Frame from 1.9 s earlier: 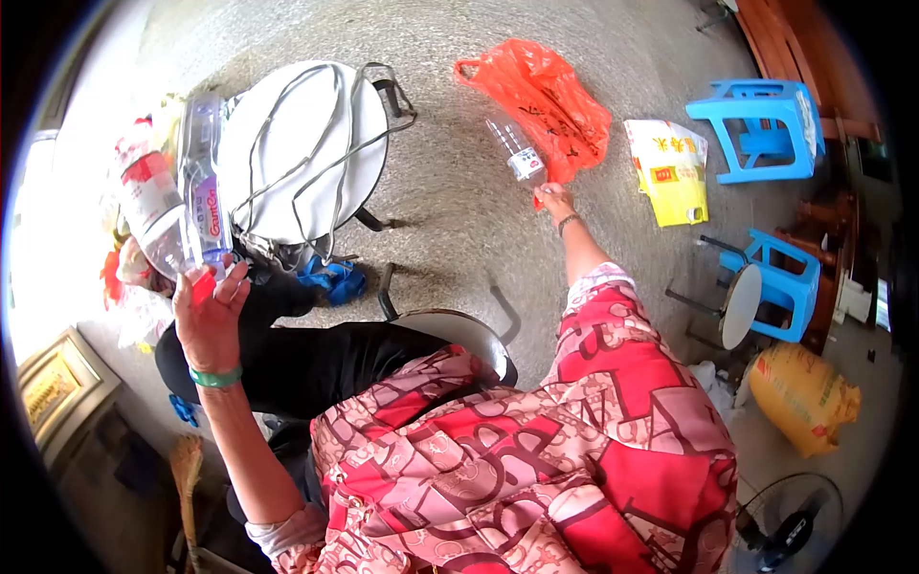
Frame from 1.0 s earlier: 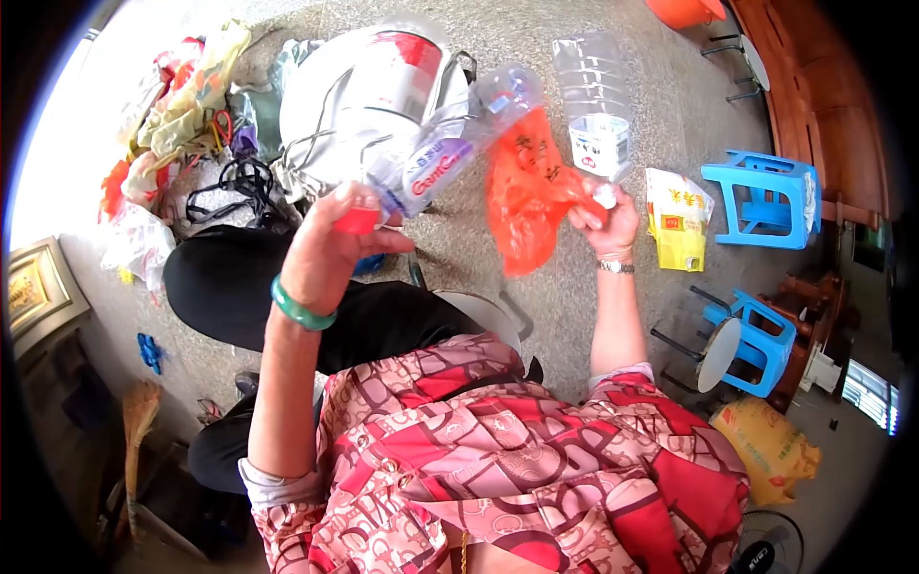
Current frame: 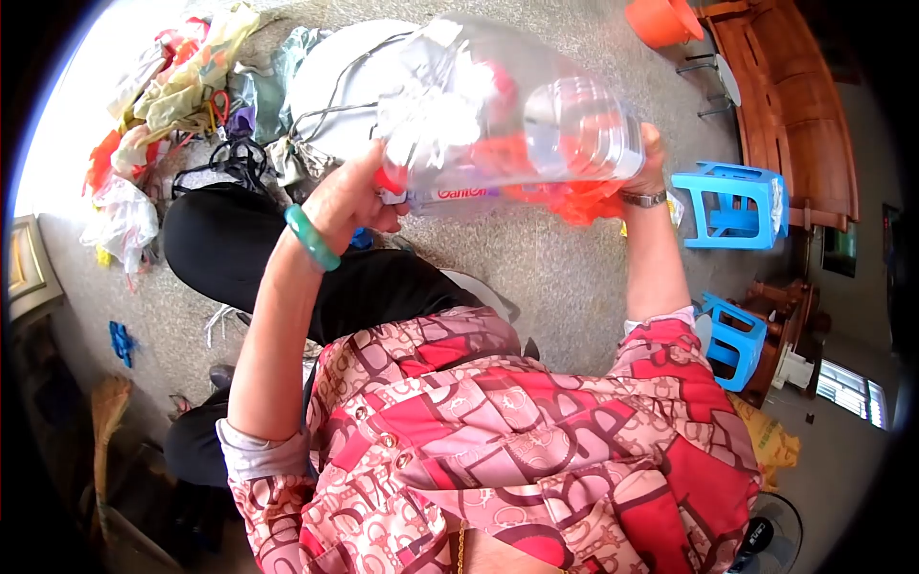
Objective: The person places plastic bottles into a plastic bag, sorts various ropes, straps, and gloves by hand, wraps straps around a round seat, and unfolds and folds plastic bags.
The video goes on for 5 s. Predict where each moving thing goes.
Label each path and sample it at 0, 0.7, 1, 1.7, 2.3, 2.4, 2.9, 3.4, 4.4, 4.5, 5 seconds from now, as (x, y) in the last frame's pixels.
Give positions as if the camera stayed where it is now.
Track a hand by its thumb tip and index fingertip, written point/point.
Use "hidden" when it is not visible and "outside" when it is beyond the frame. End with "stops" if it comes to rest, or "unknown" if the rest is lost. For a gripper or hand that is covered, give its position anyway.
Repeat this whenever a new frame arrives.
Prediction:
clear bottle with red label and red cap: (467, 108) (495, 84) (471, 72) (253, 2) (371, 72) (390, 82) (334, 107) (359, 117) (283, 112) (258, 115) hidden
clear Ganten bottle with purple label: (474, 192) (512, 155) (492, 138) (339, 151) (387, 160) (388, 157) (386, 172) (381, 182) hidden hidden hidden
large clear bottle with white label: (510, 112) (737, 26) (792, 38) hidden outside outside outside outside (370, 90) (351, 132) hidden
red plastic bag with black print: (572, 187) (576, 138) (585, 122) (481, 38) (408, 100) (411, 106) (409, 99) (387, 107) (318, 82) (316, 88) (471, 9)
left hand: (391, 149)/(409, 165) (462, 128)/(483, 148) (436, 126)/(454, 120) (242, 98)/(292, 90) (356, 153)/(321, 166) (349, 163)/(327, 158) (279, 173)/(261, 164) (318, 151)/(270, 133) unknown
right hand: (653, 126)/(586, 105) (702, 70)/(647, 75) (742, 80)/(689, 106) outside (585, 12)/(549, 21) (592, 13)/(558, 21) (609, 21)/(566, 10) (571, 19)/(538, 29) outside outside outside

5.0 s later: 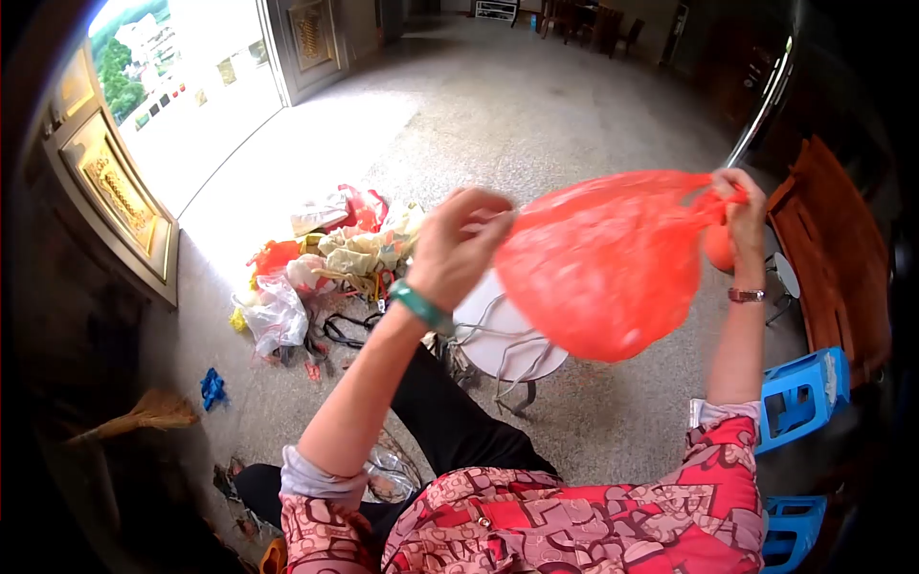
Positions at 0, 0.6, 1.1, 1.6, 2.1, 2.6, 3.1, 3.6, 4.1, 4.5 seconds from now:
red plastic bag with black print: (603, 265) (605, 372) (548, 410) stops
knotted bundle of black straps: (352, 329) (352, 329) (352, 329) (347, 328) (313, 322) (254, 371) (239, 396) (246, 393) (237, 393) (262, 393)
purple glove: (402, 299) (402, 299) (402, 299) (402, 299) (402, 299) (402, 299) (391, 298) (384, 312) (374, 299) (392, 324)
left hand: (511, 219)/(509, 210) (254, 335)/(258, 333) (248, 360)/(254, 361) (277, 406)/(274, 400) (268, 409)/(261, 399) (258, 393)/(257, 391) (223, 401)/(222, 401) (217, 391)/(214, 392) stops
right hand: (721, 180)/(716, 182) (628, 355)/(629, 356) (417, 275)/(419, 278) (375, 340)/(386, 322) (326, 320)/(332, 318) (240, 344)/(248, 343) (387, 305)/(391, 290) (381, 310)/(385, 309) (365, 284)/(371, 291) (373, 301)/(373, 313)

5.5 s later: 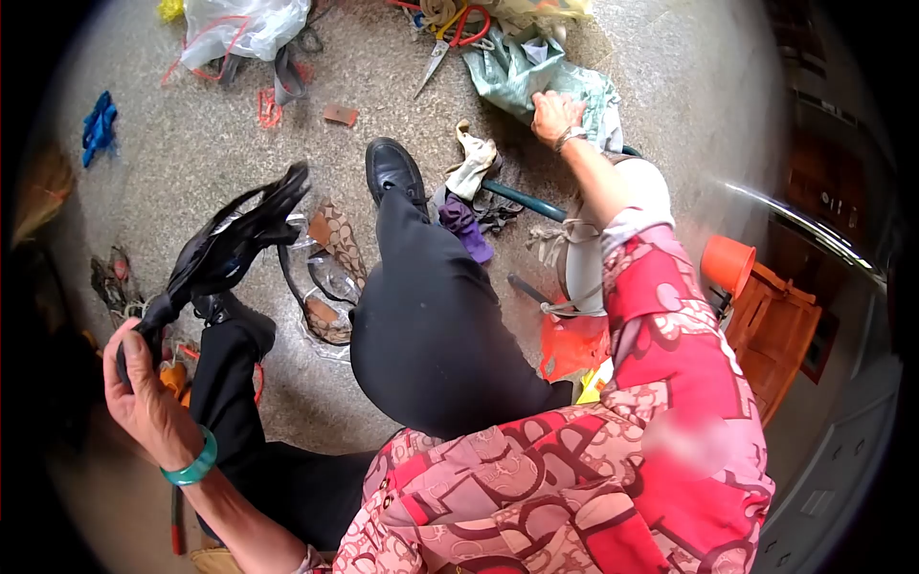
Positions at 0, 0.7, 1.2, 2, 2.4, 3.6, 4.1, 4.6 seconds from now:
knotted bundle of black straps: (223, 251) (142, 279) hidden hidden hidden hidden hidden (184, 367)
pale green plastic bag: (549, 86) (540, 79) (140, 371) (93, 263) (39, 347) (148, 309) (97, 300) hidden
left hand: (127, 337)/(139, 327) (107, 356)/(119, 328) (169, 321)/(167, 286) (128, 295)/(125, 264) (53, 410)/(82, 421) (92, 379)/(84, 348) (90, 368)/(88, 313) (80, 330)/(86, 313)
right hand: (541, 109)/(538, 105) (661, 39)/(641, 5) (287, 421)/(246, 375) (270, 137)/(218, 112) (240, 458)/(257, 412) (281, 98)/(262, 69) (190, 311)/(194, 262) (540, 2)/outside

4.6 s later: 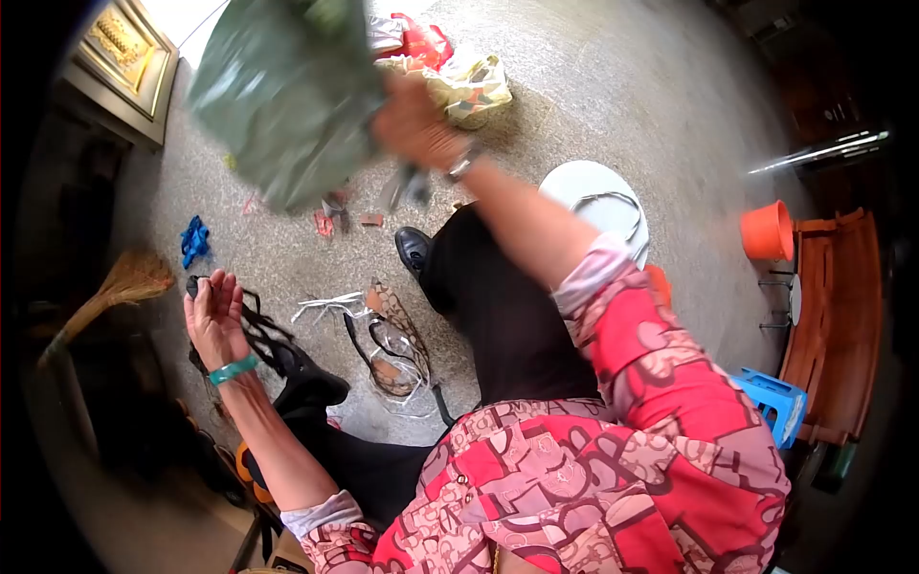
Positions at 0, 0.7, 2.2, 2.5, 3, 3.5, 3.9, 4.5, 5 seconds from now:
knotted bundle of black straps: (258, 327) (246, 281) (248, 300) (257, 305) (234, 308) (219, 309) (208, 330) (236, 315) (241, 313)
purple glove: hidden (485, 280) (508, 284) (491, 281) (456, 244) (453, 218) (512, 160) stops
white and tan work glove: (458, 222) (458, 222) (490, 278) (479, 284) (467, 221) (444, 189) (492, 169) stops
pale green plastic bag: (287, 100) (611, 150) stops
left hand: (200, 283)/(205, 280) (207, 292)/(211, 288) (204, 340)/(209, 331) (214, 345)/(218, 335) (193, 348)/(197, 338) (175, 358)/(179, 342) (177, 368)/(181, 353) (191, 345)/(194, 335) (191, 347)/(195, 337)
right hand: (378, 106)/(371, 88) (517, 117)/(521, 103) (506, 296)/(519, 288) (494, 298)/(495, 299) (477, 215)/(464, 214) (469, 183)/(461, 185) (494, 153)/(504, 144) (445, 308)/(440, 302) (477, 304)/(478, 306)

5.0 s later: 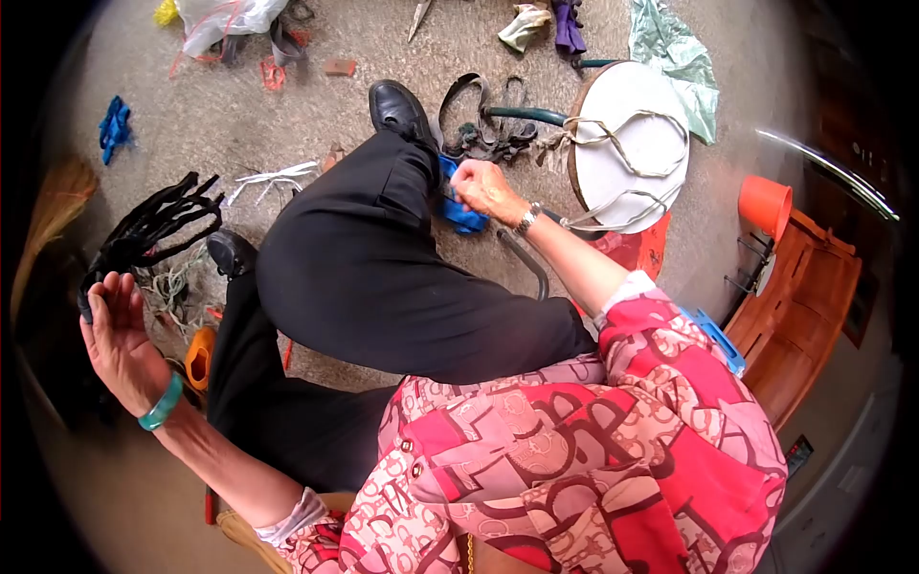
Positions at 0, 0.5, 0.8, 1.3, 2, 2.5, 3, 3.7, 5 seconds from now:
knotted bundle of black straps: (148, 230) (156, 222) (155, 220) (152, 217) (144, 198) (163, 173) (177, 153) (151, 219) (173, 261)
long grey strap: (485, 122) (482, 125) (483, 135) (483, 157) (495, 153) (603, 77) (634, 137) (578, 135) hidden
wide blue fabric strap: (459, 204) (459, 204) (459, 204) (459, 204) (459, 204) (459, 204) (459, 204) (459, 204) (422, 204)
left hand: (96, 303)/(100, 284) (98, 303)/(103, 281) (97, 307)/(103, 284) (93, 312)/(101, 293) (90, 263)/(90, 244) (98, 217)/(98, 208) (109, 197)/(114, 177) (99, 259)/(95, 235) (80, 304)/(78, 272)
right hand: (454, 185)/(453, 187) (494, 168)/(508, 138) (493, 180)/(498, 182) (485, 215)/(485, 208) (536, 87)/(515, 133) (762, 48)/(722, 7) (742, 139)/(716, 108) (569, 42)/(578, 60) (398, 195)/(407, 193)

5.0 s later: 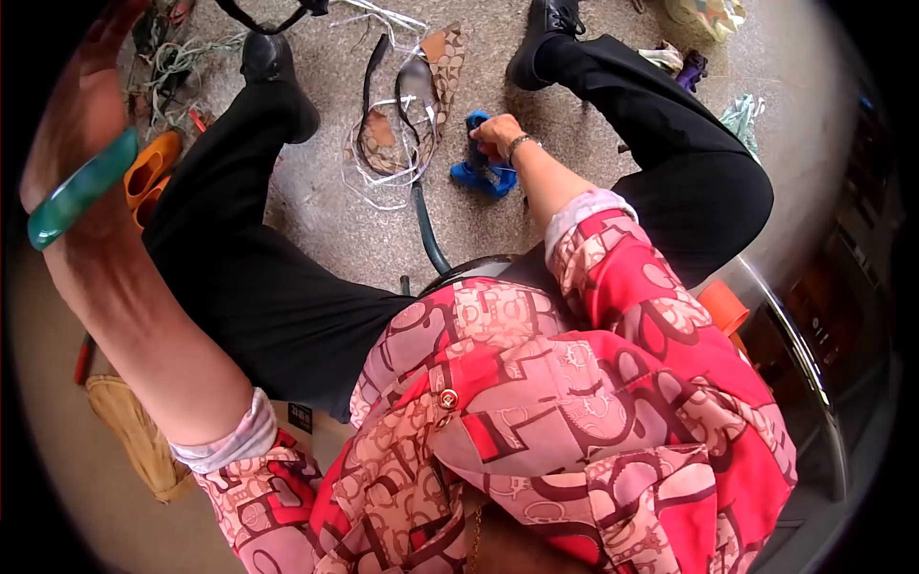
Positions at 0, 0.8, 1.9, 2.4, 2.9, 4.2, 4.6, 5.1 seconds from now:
knotted bundle of black straps: (266, 14) (264, 10) (428, 39) (524, 52) outside outside outside outside
wide blue fabric strap: (484, 161) (505, 74) (644, 37) (602, 29) (685, 1) (816, 209) (735, 254) (762, 299)
right hand: (468, 137)/(479, 142) (540, 28)/(540, 33) (802, 86)/(797, 67) (628, 44)/outside outside (885, 266)/(878, 257) (706, 245)/(718, 226) outside

